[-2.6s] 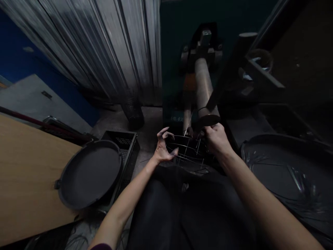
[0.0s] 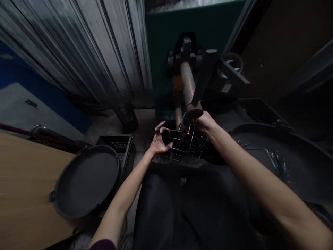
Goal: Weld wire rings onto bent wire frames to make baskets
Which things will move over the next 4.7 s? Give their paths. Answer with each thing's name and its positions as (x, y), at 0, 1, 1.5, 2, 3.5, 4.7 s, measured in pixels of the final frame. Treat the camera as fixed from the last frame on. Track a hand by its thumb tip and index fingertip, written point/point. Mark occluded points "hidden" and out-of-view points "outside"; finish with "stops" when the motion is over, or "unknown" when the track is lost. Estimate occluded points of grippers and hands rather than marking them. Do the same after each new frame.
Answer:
wire basket with loop handle: (185, 144) (191, 194) (190, 195) (186, 195) (187, 160) (185, 143)
left hand: (173, 142)/(163, 122) (203, 185)/(195, 164) (204, 187)/(212, 194) (199, 180)/(199, 185) (182, 169)/(181, 152) (179, 143)/(174, 125)
right hand: (187, 111)/(193, 113) (187, 148)/(182, 142) (208, 164)/(191, 155) (202, 168)/(192, 161) (187, 141)/(192, 140) (190, 112)/(196, 119)

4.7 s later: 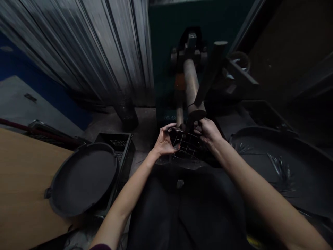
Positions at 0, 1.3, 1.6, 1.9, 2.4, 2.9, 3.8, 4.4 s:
wire basket with loop handle: (185, 145) (185, 144) (187, 154) (195, 161) (209, 206) (202, 244) (202, 225) (200, 208)
right hand: (192, 112)/(198, 120) (185, 117)/(194, 118) (197, 113)/(203, 118) (184, 165)/(182, 165) (256, 187)/(233, 168) (210, 178)/(209, 175) (204, 152)/(193, 143) (205, 139)/(195, 132)

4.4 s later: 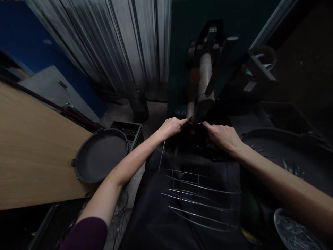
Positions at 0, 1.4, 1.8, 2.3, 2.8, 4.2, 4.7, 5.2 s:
wire basket with loop handle: (199, 187) (191, 180) (196, 172) (181, 152) (179, 151) (174, 133) (174, 135) (172, 133)
left hand: (186, 125)/(187, 123) (182, 125)/(182, 125) (157, 164)/(163, 171) (166, 149)/(165, 150) (164, 140)/(166, 140) unknown
right hand: (212, 130)/(203, 124) (214, 137)/(212, 143) (252, 149)/(240, 150) (289, 217)/(295, 226) (292, 212)/(293, 206) (195, 129)/(200, 128) (201, 132)/(202, 131) (193, 144)/(194, 147)

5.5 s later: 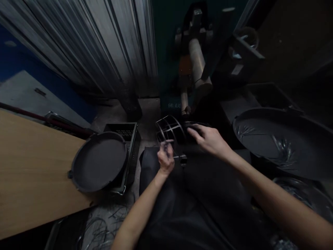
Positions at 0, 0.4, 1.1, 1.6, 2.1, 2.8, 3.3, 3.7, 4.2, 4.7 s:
wire basket with loop handle: (173, 133) (180, 150) (184, 152) (174, 142) (170, 132) (171, 129) (171, 129) (172, 130) (172, 128) (171, 127)
left hand: (169, 144)/(173, 141) (153, 142)/(161, 144) (164, 142)/(166, 151) (159, 138)/(164, 139) (163, 127)/(164, 130) (165, 125)/(165, 129) (165, 122)/(165, 125) (165, 120)/(165, 125) (165, 118)/(163, 122) (163, 117)/(162, 120)
right hand: (188, 130)/(185, 130) (191, 164)/(188, 162) (282, 196)/(299, 208) unknown

